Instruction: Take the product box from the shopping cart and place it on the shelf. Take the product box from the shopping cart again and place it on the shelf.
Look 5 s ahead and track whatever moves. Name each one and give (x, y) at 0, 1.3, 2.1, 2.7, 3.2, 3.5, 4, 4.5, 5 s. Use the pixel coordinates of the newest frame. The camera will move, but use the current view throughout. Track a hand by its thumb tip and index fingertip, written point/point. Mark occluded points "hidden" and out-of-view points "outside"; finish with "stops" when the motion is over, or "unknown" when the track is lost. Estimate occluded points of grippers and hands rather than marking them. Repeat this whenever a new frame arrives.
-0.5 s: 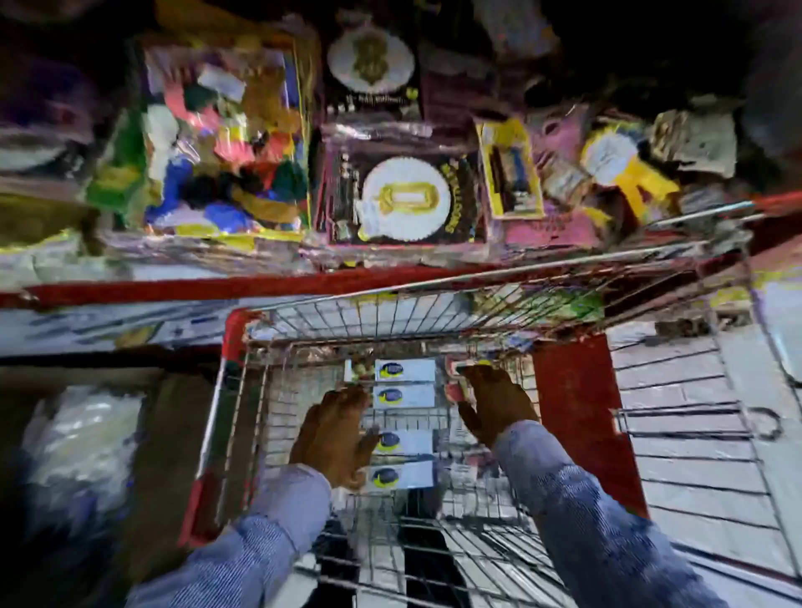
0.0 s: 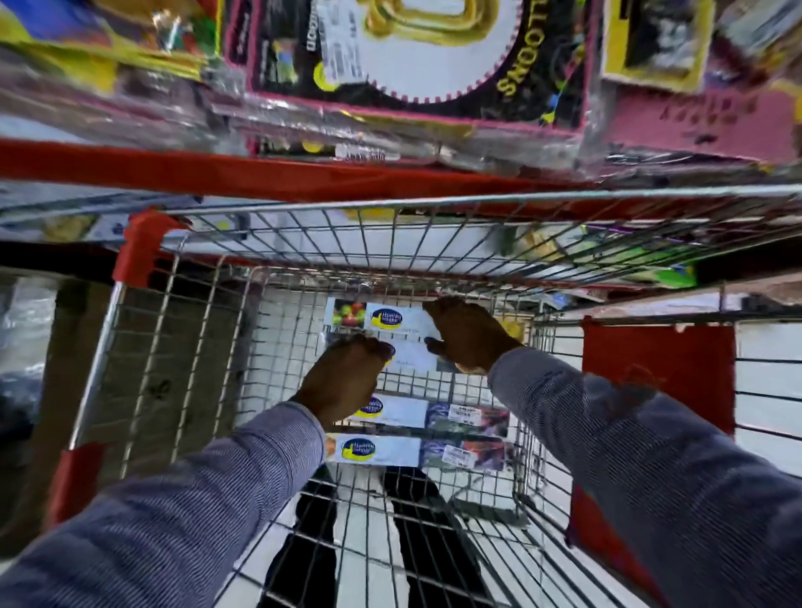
light blue food wrap box with fruit pictures: (420, 321) (334, 143) hidden hidden hidden hidden hidden hidden hidden
light blue food wrap box with fruit and salad pictures: (414, 355) (133, 446) hidden hidden hidden hidden hidden hidden hidden
left hand: (360, 378)/(382, 360) outside unknown
right hand: (429, 340)/(431, 302) (377, 264)/(413, 84) unknown

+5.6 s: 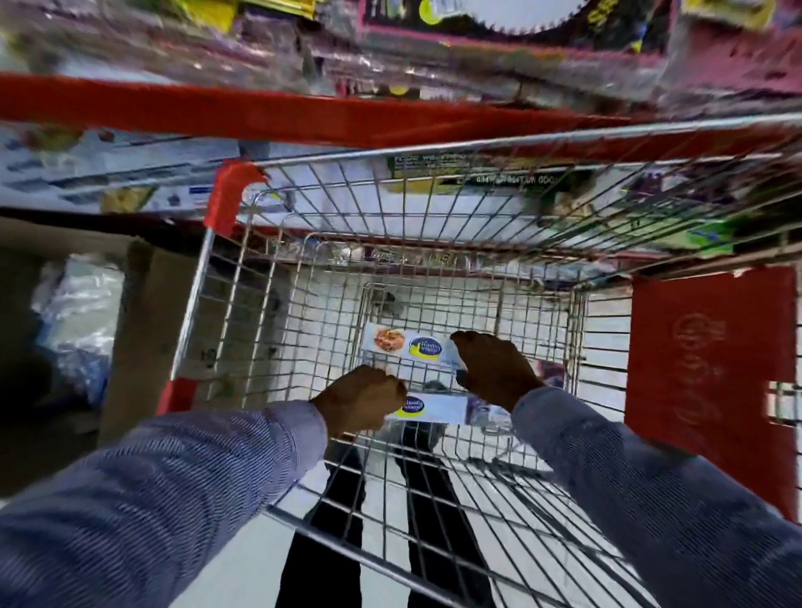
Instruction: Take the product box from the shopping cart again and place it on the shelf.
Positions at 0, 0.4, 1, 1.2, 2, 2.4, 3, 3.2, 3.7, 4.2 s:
light blue food wrap box with purple end: (457, 353) (460, 309) hidden hidden hidden hidden hidden hidden hidden hidden
light blue food wrap box with purple end: (445, 409) (451, 388) hidden hidden hidden hidden hidden hidden hidden hidden
left hand: (350, 430)/(368, 407) (371, 403)/(375, 363) unknown
right hand: (461, 372)/(456, 331) (461, 331)/(460, 270) unknown

